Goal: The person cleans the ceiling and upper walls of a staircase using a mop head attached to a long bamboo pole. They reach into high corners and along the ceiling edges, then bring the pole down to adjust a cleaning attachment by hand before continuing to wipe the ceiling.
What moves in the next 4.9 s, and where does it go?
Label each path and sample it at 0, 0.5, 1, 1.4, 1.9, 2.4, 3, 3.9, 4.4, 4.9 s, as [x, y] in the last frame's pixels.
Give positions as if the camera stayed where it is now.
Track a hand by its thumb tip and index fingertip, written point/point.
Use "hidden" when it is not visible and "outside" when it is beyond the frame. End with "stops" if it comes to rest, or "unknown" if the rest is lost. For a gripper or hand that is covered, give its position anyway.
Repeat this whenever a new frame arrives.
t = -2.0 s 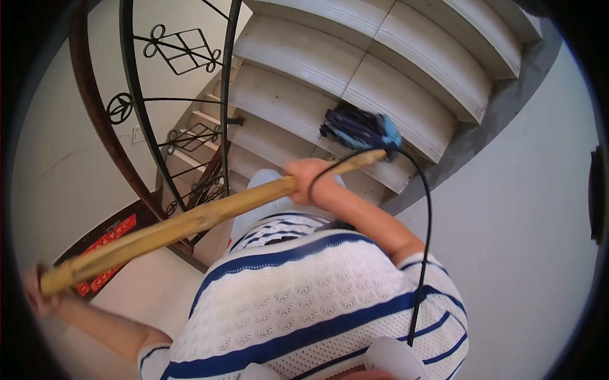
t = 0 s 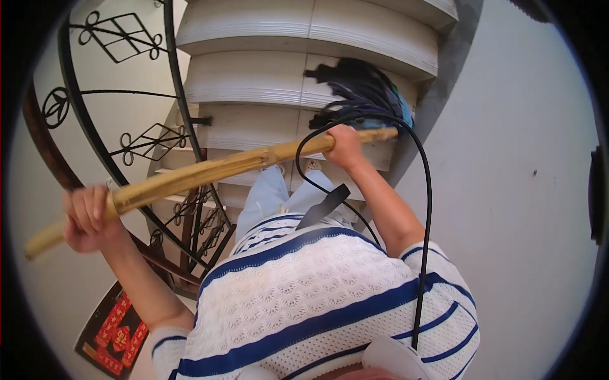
rag mop with bamboo handle: [271, 155] [374, 183] [502, 141] [522, 118] [383, 122] [264, 250] [257, 236] [342, 175] [394, 208] [373, 210]
right hand: [323, 146]/[326, 139] [401, 189]/[406, 184] [482, 141]/[483, 133] [507, 110]/[509, 108] [378, 124]/[384, 120] [291, 233]/[291, 225] [270, 223]/[271, 220] [350, 172]/[350, 167] [395, 208]/[398, 205] [379, 209]/[381, 203]

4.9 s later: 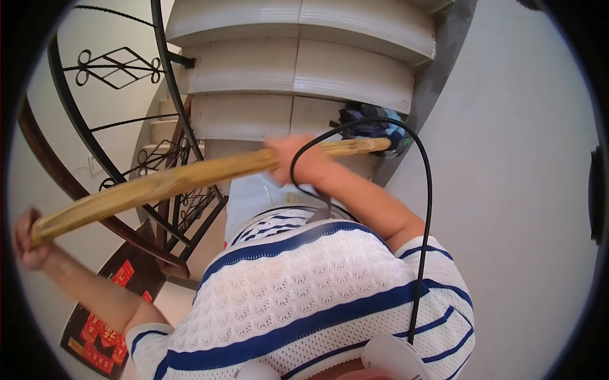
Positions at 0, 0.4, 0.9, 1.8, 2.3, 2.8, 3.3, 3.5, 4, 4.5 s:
rag mop with bamboo handle: [238, 164] [235, 144] [175, 264] [223, 183] [278, 156] [257, 155] [217, 201] [171, 235] [154, 260] [232, 187]
left hand: [34, 219]/[37, 228] [161, 159]/[160, 162] [123, 341]/[124, 341] [116, 244]/[118, 247] [143, 134]/[142, 139] unknown
right hand: [277, 164]/[278, 150] [273, 141]/[276, 139] [194, 237]/[193, 233] [250, 173]/[251, 168] [304, 164]/[307, 159] [288, 158]/[287, 147] [254, 185]/[254, 182] [196, 219]/[194, 215] [165, 241]/[164, 238] [258, 178]/[257, 173]

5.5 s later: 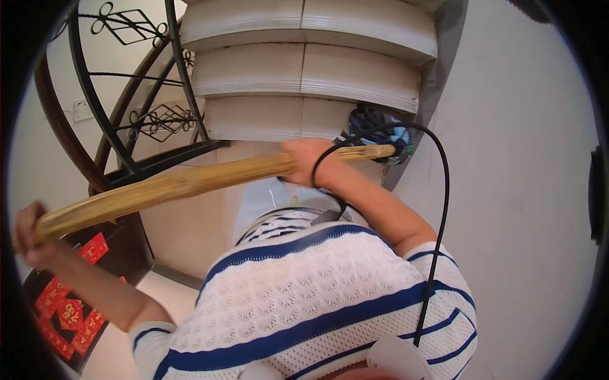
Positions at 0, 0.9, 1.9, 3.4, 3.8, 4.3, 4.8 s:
rag mop with bamboo handle: [247, 169] [145, 229] [195, 186] [160, 158] [144, 228] [245, 194] [369, 149]
left hand: [43, 219]/[46, 219] [105, 302]/[108, 305] [107, 217]/[109, 216] [117, 191]/[118, 194] [101, 284]/[104, 285] [172, 241]/[175, 240] [313, 135]/[313, 139]
right hand: [293, 169]/[294, 153] [171, 211]/[170, 207] [247, 176]/[249, 173] [189, 151]/[188, 150] [159, 224]/[158, 222] [253, 192]/[252, 189] [373, 154]/[374, 150]

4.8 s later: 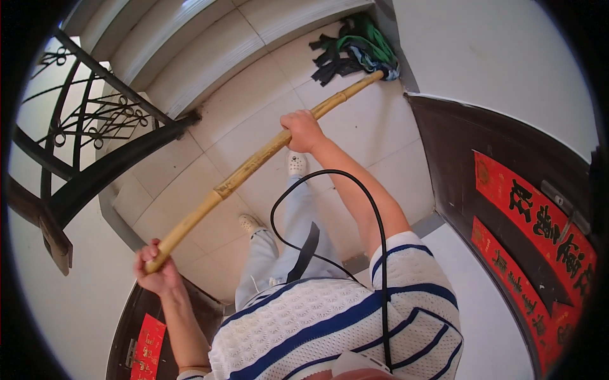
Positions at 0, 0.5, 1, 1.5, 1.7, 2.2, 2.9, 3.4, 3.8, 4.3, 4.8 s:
rag mop with bamboo handle: [264, 155] [255, 269] [183, 334] [187, 373] [204, 349] [355, 243] [402, 269] [258, 319] [274, 377] [325, 288] [438, 237]
left hand: [141, 258]/[147, 263] [143, 339]/[148, 340] outside unknown
right hand: [293, 138]/[290, 132] [280, 230]/[283, 225] [196, 309]/[193, 305] [192, 369]/[187, 367] [207, 337]/[204, 335] [351, 222]/[351, 219] [387, 240]/[391, 240] [268, 315]/[269, 311] [280, 370]/[277, 367] [330, 277]/[328, 272] [426, 229]/[429, 227]

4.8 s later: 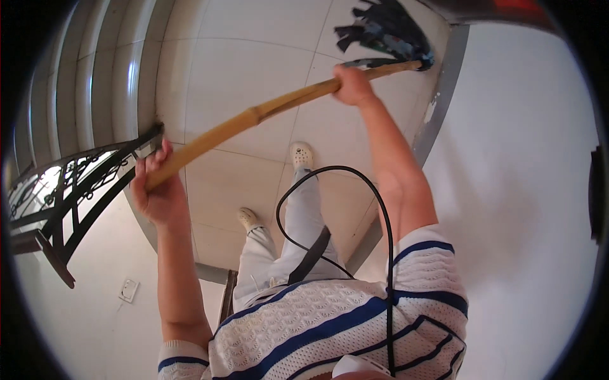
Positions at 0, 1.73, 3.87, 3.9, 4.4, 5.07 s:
rag mop with bamboo handle: [309, 93] [199, 305] [247, 344] [248, 351] [200, 372] [227, 335]
left hand: [138, 175]/[144, 174] outside outside outside outside outside
right hand: [333, 90]/[335, 80] [210, 284]/[207, 277] [273, 257]/[276, 257] [269, 263]/[272, 263] [200, 309]/[197, 306] [229, 316]/[226, 310]

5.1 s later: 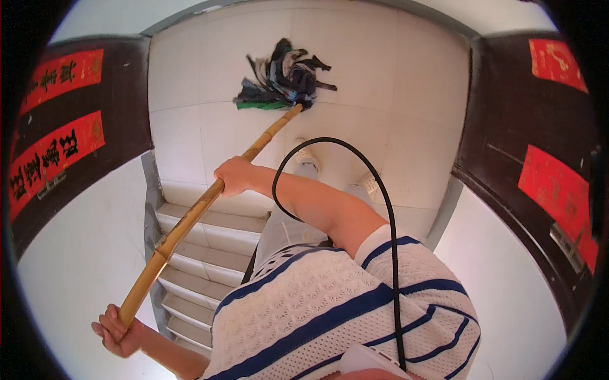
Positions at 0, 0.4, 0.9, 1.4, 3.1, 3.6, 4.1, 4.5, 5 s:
rag mop with bamboo handle: [209, 197] [227, 183] [203, 163] [174, 237] [203, 238] [173, 295] [219, 248] [291, 276] [236, 204]
left hand: [105, 330]/[106, 332] [116, 285]/[121, 290] [78, 229]/[81, 234] [64, 278]/[66, 278] outside unknown
right hand: [226, 192]/[225, 186] [251, 173]/[251, 166] [251, 151]/[257, 141] [247, 198]/[252, 187] [231, 200]/[225, 185] [184, 285]/[179, 280] [252, 206]/[254, 200] [322, 214]/[330, 213] [276, 191]/[279, 188]

